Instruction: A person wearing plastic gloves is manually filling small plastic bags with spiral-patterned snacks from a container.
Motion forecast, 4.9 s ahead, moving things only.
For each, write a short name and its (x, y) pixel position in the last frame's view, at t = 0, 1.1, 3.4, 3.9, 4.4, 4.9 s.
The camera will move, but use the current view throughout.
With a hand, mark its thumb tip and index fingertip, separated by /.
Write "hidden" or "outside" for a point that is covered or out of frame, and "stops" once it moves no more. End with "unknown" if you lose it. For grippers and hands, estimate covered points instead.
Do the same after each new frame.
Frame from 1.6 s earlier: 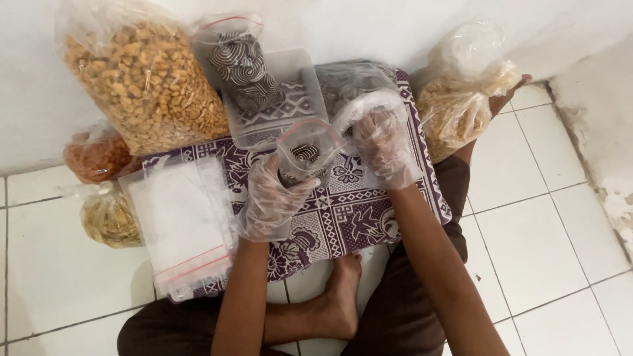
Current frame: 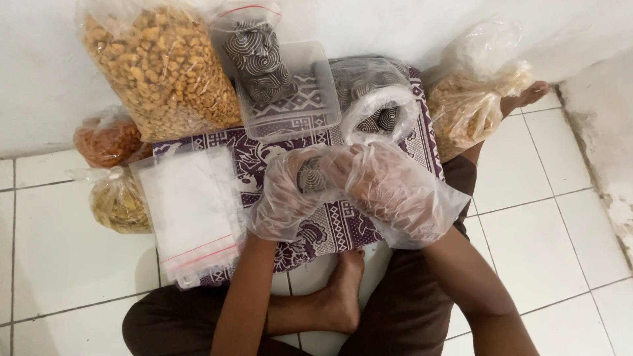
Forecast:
small clear zip bag of spiral snacks: (316, 174) (307, 178) (320, 153) (318, 141) (322, 147) (318, 142)
left hand: (336, 185)/(319, 152) (320, 177)/(305, 154) (341, 181)/(298, 127) (343, 174)/(296, 126) (339, 170)/(301, 138) (342, 168)/(308, 140)
right hand: (365, 173)/(334, 162) (351, 155)/(318, 159) (361, 152)/(347, 142) (378, 127)/(377, 122) (361, 132)/(366, 121) (385, 113)/(383, 102)

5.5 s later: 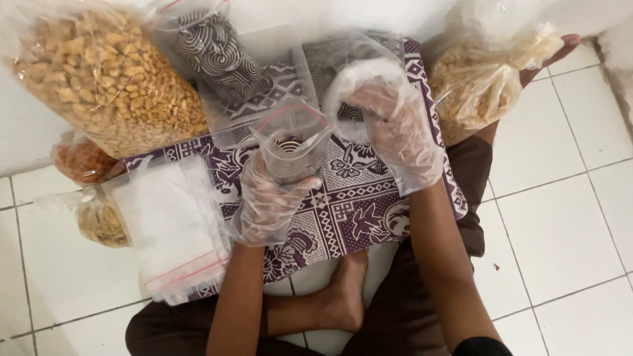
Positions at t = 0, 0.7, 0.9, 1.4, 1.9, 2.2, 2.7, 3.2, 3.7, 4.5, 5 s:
small clear zip bag of spiral snacks: (293, 144) (292, 138) (290, 142) (311, 157) (317, 168) (318, 166) (313, 161) (295, 148) (286, 139) (295, 137) (290, 142)
left hand: (332, 170)/(286, 136) (327, 167)/(287, 137) (321, 170)/(283, 140) (316, 181)/(279, 161) (318, 189)/(292, 152) (317, 189)/(305, 150) (317, 177)/(290, 143) (318, 175)/(288, 144) (302, 152)/(273, 153) (311, 161)/(279, 141) (310, 164)/(282, 146)
right hand: (368, 102)/(355, 92) (334, 116)/(315, 88) (345, 122)/(324, 94) (361, 122)/(365, 118) (320, 170)/(332, 157) (319, 164)/(328, 148) (330, 171)/(312, 173) (390, 126)/(362, 105) (391, 104)/(364, 87) (413, 102)/(389, 87) (419, 104)/(395, 90)

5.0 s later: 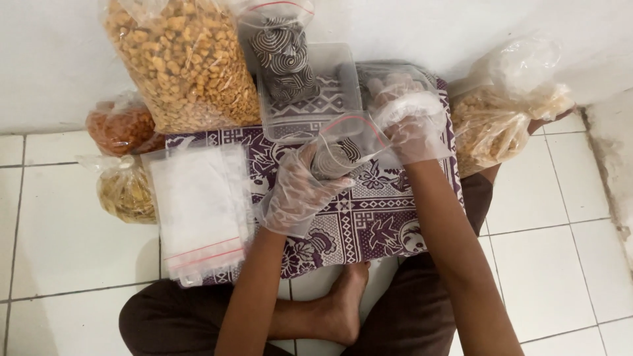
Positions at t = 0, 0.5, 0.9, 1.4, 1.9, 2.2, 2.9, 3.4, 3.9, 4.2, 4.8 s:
small clear zip bag of spiral snacks: (343, 148) (343, 148) (341, 149) (345, 151) (338, 164) (342, 163) (352, 177) (350, 173) (345, 169) (354, 171) (357, 170)
left hand: (359, 171)/(333, 152) (361, 167)/(331, 152) (360, 169)/(331, 148) (363, 172)/(333, 158) (348, 176)/(317, 151) (370, 185)/(336, 147) (370, 191)/(335, 149) (357, 203)/(322, 154) (347, 195)/(313, 161) (356, 195)/(343, 154) (360, 202)/(348, 156)
right hand: (443, 139)/(423, 123) (437, 138)/(416, 122) (424, 110)/(402, 92) (404, 130)/(395, 135) (412, 122)/(408, 129) (414, 119)/(417, 123) (420, 132)/(433, 129) (415, 133)/(426, 129) stops

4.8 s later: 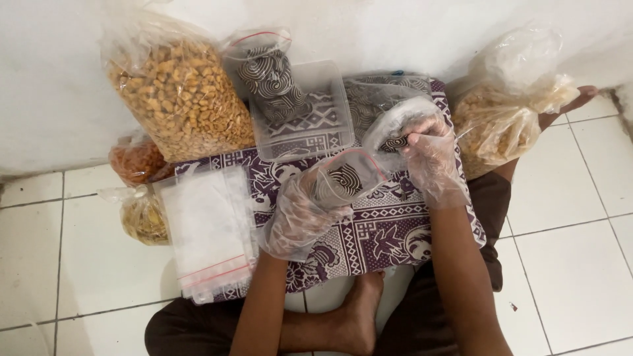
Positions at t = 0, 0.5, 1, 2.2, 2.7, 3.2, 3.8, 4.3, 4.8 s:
black and white spiral snack: (397, 143) (396, 143) (395, 143) (396, 144) (412, 143) (359, 170) hidden hidden hidden
left hand: (351, 210)/(337, 166) (351, 209)/(337, 167) (350, 208)/(338, 167) (346, 203)/(336, 165) (346, 201)/(337, 165) (344, 199)/(337, 166) (337, 198)/(329, 168) (338, 204)/(324, 182) (335, 205)/(320, 175)
right hand: (406, 137)/(417, 133) (405, 137)/(416, 133) (405, 137)/(416, 134) (407, 137)/(417, 133) (424, 138)/(431, 132) (357, 176)/(368, 172) (374, 163)/(369, 156) (369, 167)/(372, 157) (365, 166)/(364, 148)

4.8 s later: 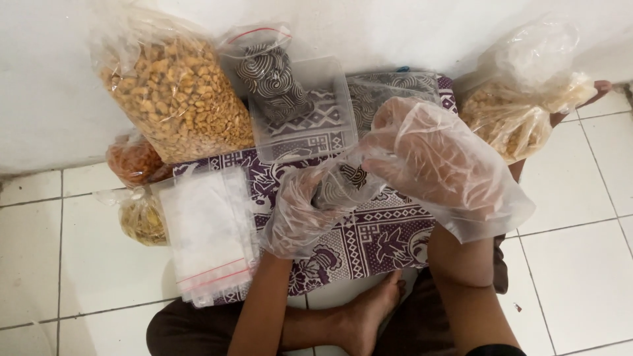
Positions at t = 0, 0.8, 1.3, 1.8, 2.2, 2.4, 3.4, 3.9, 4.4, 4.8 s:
small clear zip bag of spiral snacks: (345, 181) (328, 182) (331, 176) (331, 177) (331, 177) (333, 177) (336, 182) (334, 186) (332, 192) (339, 184)
left hand: (337, 205)/(322, 174) (326, 190)/(324, 175) (304, 176)/(325, 184) (303, 177)/(315, 180) (309, 179)/(314, 177) (312, 181)/(314, 176) (324, 187)/(321, 175) (329, 190)/(328, 170) (322, 189)/(321, 180) (342, 203)/(324, 166)
right hand: (369, 168)/(368, 149) (366, 137)/(360, 136) (407, 131)/(418, 140) (378, 121)/(387, 123) (375, 118)/(388, 119) (372, 119)/(388, 120) (376, 167)/(355, 149) (323, 182)/(308, 128) (333, 191)/(300, 145) (362, 159)/(355, 157)

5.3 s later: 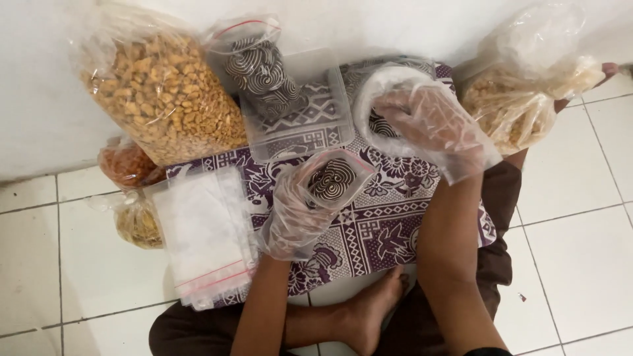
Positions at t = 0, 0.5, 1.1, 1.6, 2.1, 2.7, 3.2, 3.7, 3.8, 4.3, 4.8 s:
black and white spiral snack: hidden hidden hidden hidden hidden hidden hidden (380, 139) (378, 133) (360, 153) (331, 174)
left hand: (335, 196)/(318, 167) (334, 194)/(308, 167) (331, 184)/(312, 175) (333, 190)/(306, 175) (335, 191)/(301, 171) (334, 189)/(305, 174) (335, 193)/(299, 171) (336, 198)/(302, 171) (336, 200)/(303, 171) (331, 195)/(325, 165) (323, 196)/(312, 175)
right hand: (393, 117)/(382, 116) (396, 116)/(401, 114) (373, 121)/(390, 132) (385, 129)/(389, 133) (381, 127)/(384, 130) (385, 126)/(393, 121) (380, 130)/(389, 125) (380, 142)/(369, 130) (371, 141)/(364, 125) (345, 157)/(344, 146) (332, 183)/(332, 171)

